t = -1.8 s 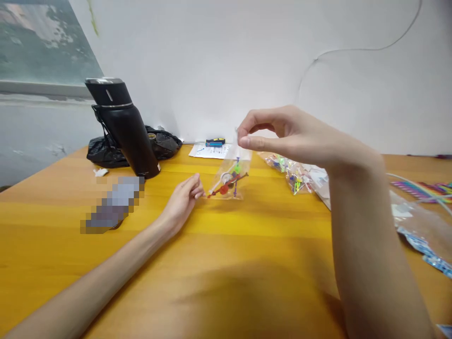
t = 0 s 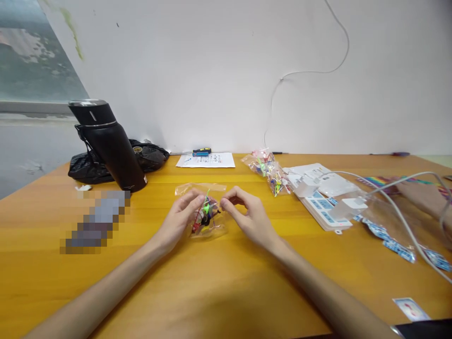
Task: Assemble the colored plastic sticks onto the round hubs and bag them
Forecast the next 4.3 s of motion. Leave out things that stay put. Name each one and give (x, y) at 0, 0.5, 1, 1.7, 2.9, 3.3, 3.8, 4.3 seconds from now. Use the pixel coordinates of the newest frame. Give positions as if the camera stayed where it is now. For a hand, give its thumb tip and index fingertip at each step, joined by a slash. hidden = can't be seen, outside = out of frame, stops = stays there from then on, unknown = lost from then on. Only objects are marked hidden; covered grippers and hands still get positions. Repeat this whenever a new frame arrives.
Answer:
clear bag of colored sticks and hubs: (206, 212) (210, 217) (210, 217) (208, 213) (243, 168) stops
left hand: (205, 198)/(210, 202) (207, 199)/(204, 184) (201, 191)/(201, 192) (191, 185)/(190, 192) (199, 195)/(202, 198) (201, 198)/(202, 200) (205, 205)/(207, 208) (206, 212)/(211, 213)
right hand: (223, 201)/(224, 208) (226, 198)/(223, 187) (230, 192)/(226, 197) (210, 219)/(205, 218) (246, 164)/(247, 163) (256, 187)/(251, 188) (254, 198)/(249, 200) (254, 198)/(249, 200)

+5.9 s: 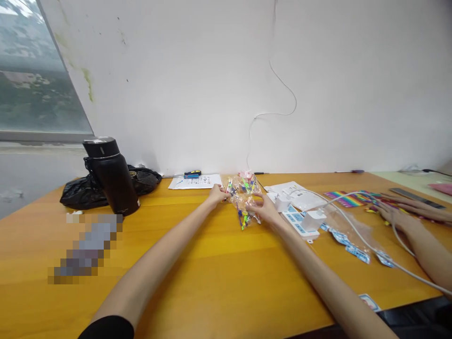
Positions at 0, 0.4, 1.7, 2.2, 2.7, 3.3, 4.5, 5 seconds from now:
clear bag of colored sticks and hubs: (232, 189) (216, 196) (167, 188) (160, 190) stops
clear bag of colored sticks and hubs: (246, 211) (235, 199) (174, 190) (170, 189) stops
clear plastic zip bag: (247, 183) (247, 183) (240, 183) (235, 181) (224, 176) (189, 186) (198, 223) (194, 230)
left hand: (230, 190)/(228, 188) (215, 188)/(214, 190) (168, 188)/(157, 181) (172, 208)/(177, 200) (174, 219)/(181, 214) (175, 221)/(182, 216) (190, 226)/(187, 205) (192, 236)/(193, 216)
right hand: (247, 206)/(252, 195) (236, 188)/(240, 184) (239, 184)/(242, 184) (234, 183)/(237, 182) (225, 176)/(227, 176) (190, 186)/(196, 187) (221, 213)/(217, 210) (210, 235)/(205, 221)

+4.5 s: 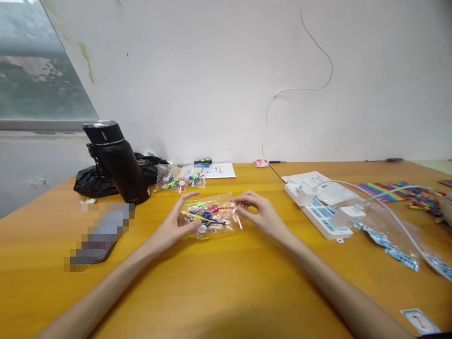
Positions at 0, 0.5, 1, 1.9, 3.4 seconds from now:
clear plastic zip bag: (210, 216) (206, 223) (209, 222) (211, 215) (202, 222)
yellow plastic stick with hub: (201, 218) (201, 224) (203, 223) (229, 214) (221, 217)
bunch of colored sticks with hubs: (210, 213) (211, 226) (223, 227) (251, 223) (247, 226)
left hand: (202, 220)/(198, 195) (205, 231)/(205, 208) (204, 234)/(209, 208) (209, 217)/(211, 201) (202, 229)/(205, 206)
right hand: (237, 206)/(232, 202) (224, 229)/(218, 213) (236, 217)/(233, 216) (241, 227)/(233, 208) (226, 236)/(222, 217)

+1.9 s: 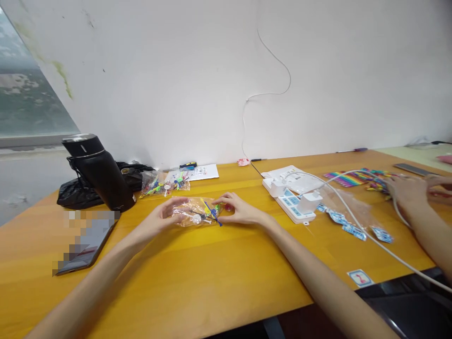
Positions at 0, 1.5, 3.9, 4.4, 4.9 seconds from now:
clear plastic zip bag: (192, 213) (183, 219) (155, 208) stops
white plastic stick: hidden hidden (209, 225) (197, 209) (196, 213)
white round hub: hidden (199, 226) hidden (198, 213) (199, 218)
bunch of colored sticks with hubs: (215, 212) (216, 215) (223, 206) stops
left hand: (188, 214)/(191, 200) (181, 225)/(185, 205) (203, 222)/(209, 223) (197, 215)/(196, 213) (202, 220)/(205, 221)
right hand: (220, 221)/(212, 205) (206, 230)/(203, 213) unknown

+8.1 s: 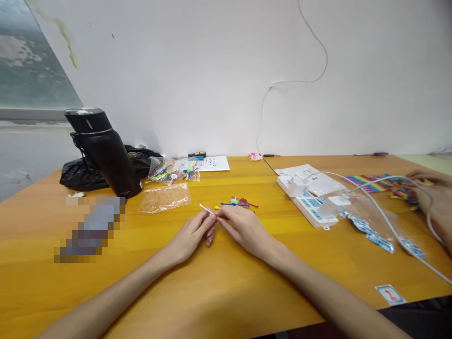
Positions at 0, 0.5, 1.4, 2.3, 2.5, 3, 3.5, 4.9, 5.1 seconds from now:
white plastic stick: (209, 211) (209, 214) (214, 204) (229, 185) (231, 185) (236, 182) (231, 183) (223, 188) (223, 188)
white round hub: (212, 215) (213, 217) (215, 219) (219, 227) (218, 227) (218, 226) (218, 227) (216, 219) (232, 193)
left hand: (216, 215)/(214, 229) (218, 218)/(214, 233) (221, 222)/(220, 227) (225, 230)/(224, 232) (224, 229)/(224, 232) (223, 229)/(223, 232) (224, 229)/(224, 233) (217, 217)/(219, 215) (211, 211)/(218, 215)
right hand: (219, 219)/(216, 221) (221, 223)/(218, 226) (221, 214)/(217, 216) (236, 192)/(235, 194) (238, 190)/(237, 194) (240, 189)/(240, 189) (239, 187)/(237, 191) (216, 227)/(209, 220) (234, 196)/(230, 192)

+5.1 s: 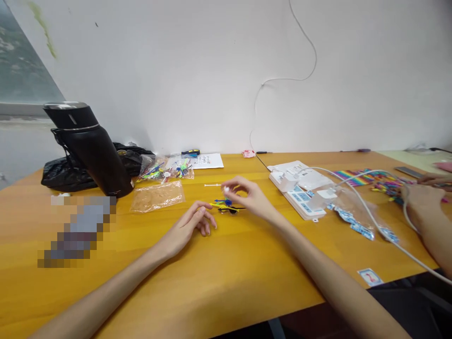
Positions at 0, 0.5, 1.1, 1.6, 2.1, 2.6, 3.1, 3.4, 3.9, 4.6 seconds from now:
white round hub: (226, 189) (240, 187) (254, 184) stops
yellow plastic stick with hub: (225, 206) (225, 206) (220, 209) (210, 218) (205, 206) (205, 204) (206, 204) (210, 211) (207, 206) (205, 209)
bunch of colored sticks with hubs: (229, 204) (229, 204) (222, 205) (220, 215) (220, 229) (220, 229) (220, 229) (220, 229) (220, 229) hidden
left hand: (205, 208)/(213, 212) (208, 214)/(216, 218) (207, 217)/(211, 213) (205, 217)/(209, 218) (201, 206)/(203, 206) (205, 206)/(200, 199) (206, 207)/(205, 208) (208, 210)/(211, 210) (208, 210)/(211, 216) (211, 215)/(209, 222)
right hand: (228, 192)/(223, 188) (252, 181)/(250, 179) (225, 198)/(222, 201) (220, 198)/(224, 206) (212, 211)/(214, 215) (213, 210)/(218, 217) (207, 214)/(210, 207) (207, 216)/(211, 212) (208, 216)/(207, 213) (204, 221)/(202, 214)

